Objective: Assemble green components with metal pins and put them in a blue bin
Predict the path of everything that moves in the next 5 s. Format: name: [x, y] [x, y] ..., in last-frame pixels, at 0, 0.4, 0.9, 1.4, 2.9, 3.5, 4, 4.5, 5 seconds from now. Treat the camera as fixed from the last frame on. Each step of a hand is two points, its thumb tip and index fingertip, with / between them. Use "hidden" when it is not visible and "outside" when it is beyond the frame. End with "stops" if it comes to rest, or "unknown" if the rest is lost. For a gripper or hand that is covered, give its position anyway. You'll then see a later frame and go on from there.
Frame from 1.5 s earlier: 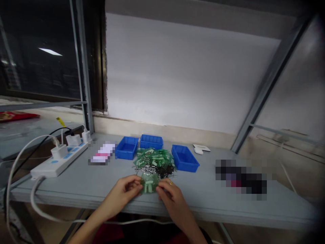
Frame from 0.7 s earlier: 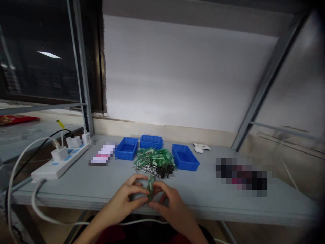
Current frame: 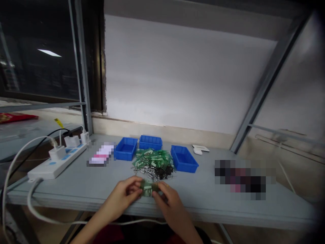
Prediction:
green circuit board with white connectors: [148, 188] [146, 187] [148, 186] [146, 185] [147, 190] [147, 190] [147, 190] [147, 188] [180, 156]
left hand: [144, 190]/[145, 183] [143, 185]/[145, 190] [142, 186]/[146, 182] [144, 191]/[141, 192] [144, 189]/[141, 192] [145, 191]/[143, 190] [144, 190]/[142, 190] [144, 188]/[142, 189] [143, 187]/[146, 188]
right hand: [155, 192]/[150, 190] [155, 190]/[148, 185] [155, 191]/[151, 182] [155, 192]/[151, 188] [153, 192]/[150, 194] [153, 192]/[154, 197] [153, 192]/[154, 198] [154, 189]/[154, 197] [182, 155]/[182, 150]

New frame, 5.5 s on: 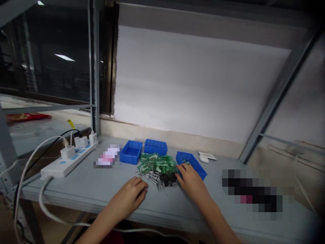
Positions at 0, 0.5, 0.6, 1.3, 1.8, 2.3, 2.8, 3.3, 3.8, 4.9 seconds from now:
green circuit board with white connectors: hidden [176, 166] [165, 184] [153, 195] [152, 197] [152, 195] [150, 195] [153, 193] [152, 197] [150, 193]
left hand: [145, 190]/[149, 190] [143, 189]/[148, 189] [145, 192]/[150, 187] [148, 194]/[143, 202] [148, 199]/[144, 204] [143, 193]/[149, 191] [144, 196]/[148, 180] [149, 204]/[158, 202] [147, 197]/[149, 192] [147, 199]/[150, 197]
right hand: [179, 172]/[176, 167] [182, 169]/[178, 166] [176, 182]/[173, 180] [158, 200]/[158, 204] [159, 201]/[158, 206] [161, 200]/[155, 195] [160, 204]/[155, 195] [154, 216]/[153, 189] [161, 200]/[155, 198] [156, 207]/[152, 194]

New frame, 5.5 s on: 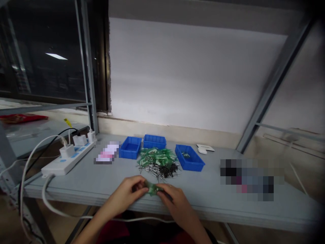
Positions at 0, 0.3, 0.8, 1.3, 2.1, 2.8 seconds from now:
green circuit board with white connectors: [152, 188] [152, 185] [153, 189] [187, 155] hidden hidden
green circuit board with white connectors: hidden hidden hidden hidden [164, 156] [172, 163]
left hand: [148, 188]/[148, 185] [149, 190]/[148, 193] [147, 187]/[149, 188] [147, 186]/[149, 187] [146, 186]/[149, 189] [145, 183]/[148, 182]
right hand: [159, 192]/[154, 187] [157, 196]/[156, 189] [158, 193]/[152, 186] [191, 158]/[189, 154] [169, 159]/[165, 162] [178, 159]/[177, 158]

